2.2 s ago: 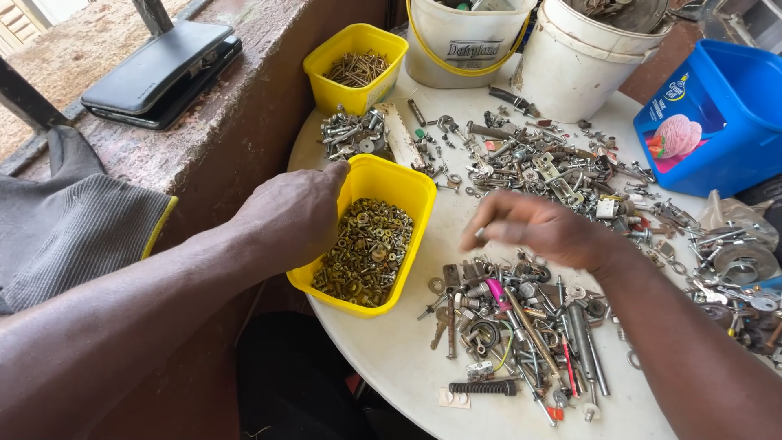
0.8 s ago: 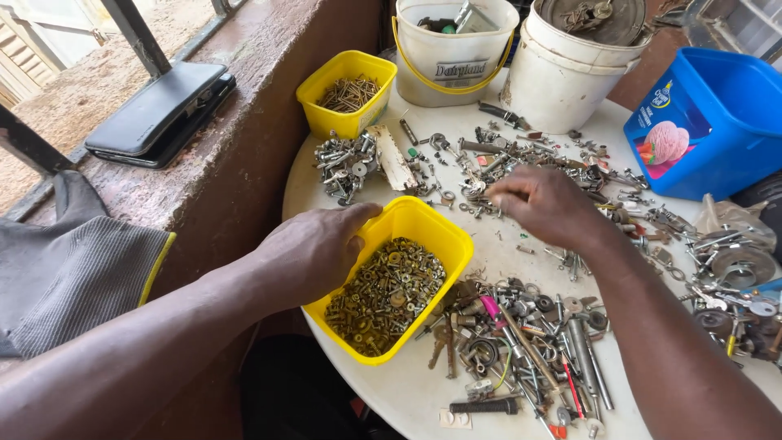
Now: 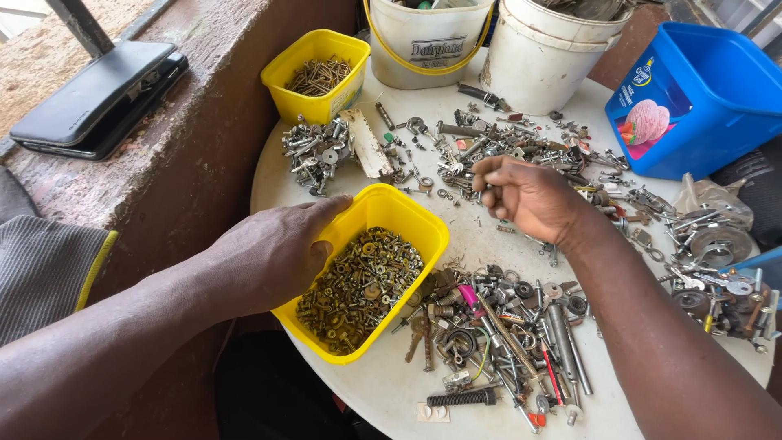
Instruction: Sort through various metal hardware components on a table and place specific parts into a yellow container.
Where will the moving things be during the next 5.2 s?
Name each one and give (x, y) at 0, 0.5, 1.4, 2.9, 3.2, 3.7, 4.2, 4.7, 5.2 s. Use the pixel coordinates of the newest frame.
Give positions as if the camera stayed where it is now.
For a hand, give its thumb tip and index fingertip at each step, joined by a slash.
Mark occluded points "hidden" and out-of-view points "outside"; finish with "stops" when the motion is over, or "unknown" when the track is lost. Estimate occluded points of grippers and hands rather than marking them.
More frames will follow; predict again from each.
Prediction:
handful of small nuts and washers: (486, 186) (450, 177) (480, 187) (424, 190) (488, 176) (475, 196) (474, 195) (467, 204) (449, 173)
left hand: (327, 240)/(348, 197) (329, 242)/(346, 199) (328, 237)/(350, 197) (335, 244)/(359, 214) stops
right hand: (489, 178)/(476, 169) (453, 173)/(449, 177) (491, 186)/(479, 187) (426, 195)/(421, 184) (498, 171)/(491, 167) (489, 199)/(478, 195) (486, 195)/(475, 194) (470, 201)/(468, 202) (458, 166)/(451, 168)

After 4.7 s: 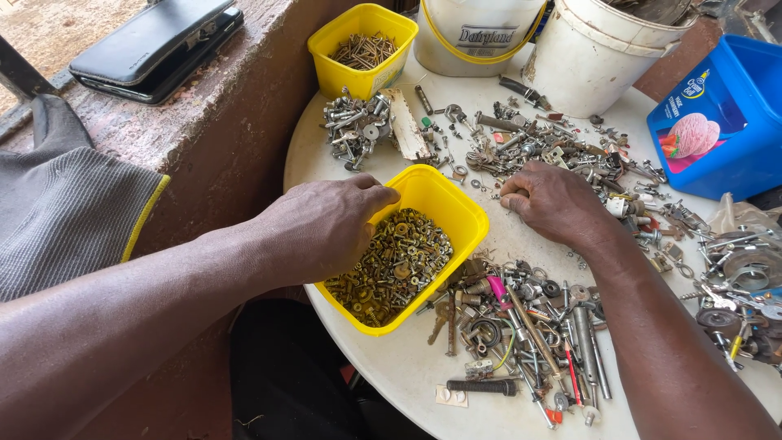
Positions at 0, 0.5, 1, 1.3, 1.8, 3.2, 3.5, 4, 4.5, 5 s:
yellow tub of nuts and washers: (401, 249) (402, 248) (398, 246) (397, 248) (397, 246) (394, 229) stops
handful of small nuts and washers: (502, 198) (493, 163) (490, 194) (492, 188) (491, 194) (505, 152) (497, 173) (485, 186) (507, 172) (490, 196)
left hand: (372, 223)/(393, 196) (375, 223)/(397, 197) (389, 229)/(406, 203) (391, 232)/(408, 197) (395, 229)/(408, 201) (389, 291)/(381, 283) stops
right hand: (506, 195)/(503, 196) (504, 157)/(495, 158) (493, 196)/(490, 195) (495, 186)/(490, 186) (491, 194)/(492, 196) (509, 157)/(506, 157) (504, 175)/(497, 173) (486, 185)/(486, 187) (513, 171)/(508, 177) (503, 197)/(510, 208)

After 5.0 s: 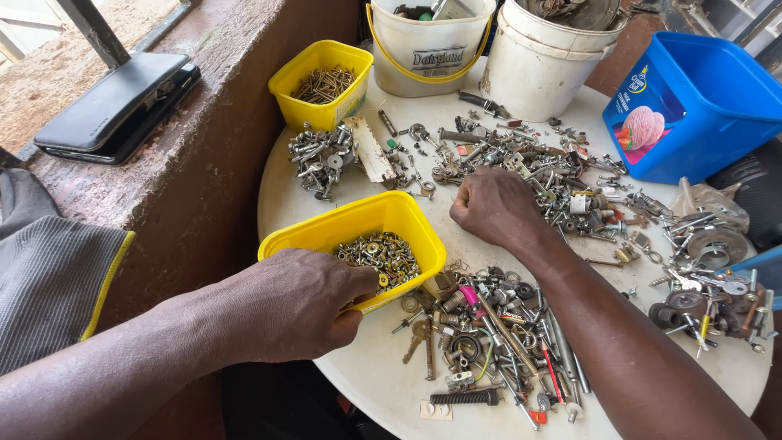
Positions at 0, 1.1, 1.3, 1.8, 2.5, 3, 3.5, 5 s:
right hand: (468, 208)/(475, 217) (464, 190)/(469, 195) (430, 205)/(424, 199) (529, 191)/(522, 190) (557, 229)/(536, 225) (517, 262)/(503, 251) (563, 242)/(554, 243) (512, 224)/(500, 228)

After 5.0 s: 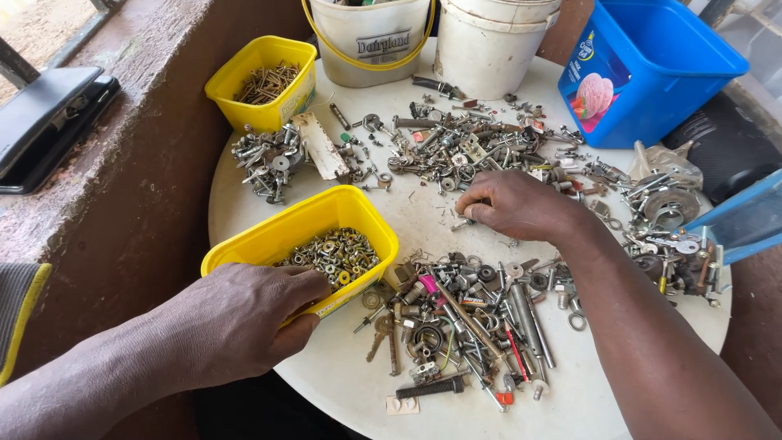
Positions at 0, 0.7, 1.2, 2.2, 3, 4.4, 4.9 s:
right hand: (470, 211)/(459, 216) (469, 237)/(455, 248) (487, 195)/(484, 186) (493, 197)/(488, 197) (464, 196)/(471, 193) (506, 179)/(505, 181) (495, 203)/(501, 215)

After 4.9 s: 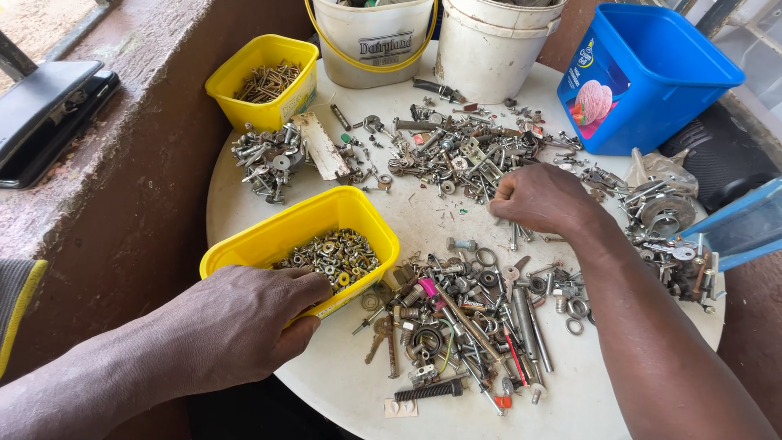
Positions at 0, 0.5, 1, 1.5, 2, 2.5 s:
handful of small nuts and washers: hidden hidden (494, 177) (468, 193) (467, 183) (455, 198)
right hand: (498, 207)/(503, 219) (491, 186)/(486, 182) (502, 174)/(490, 171) (469, 193)/(468, 195) (467, 177)/(461, 190) (457, 202)/(457, 203)

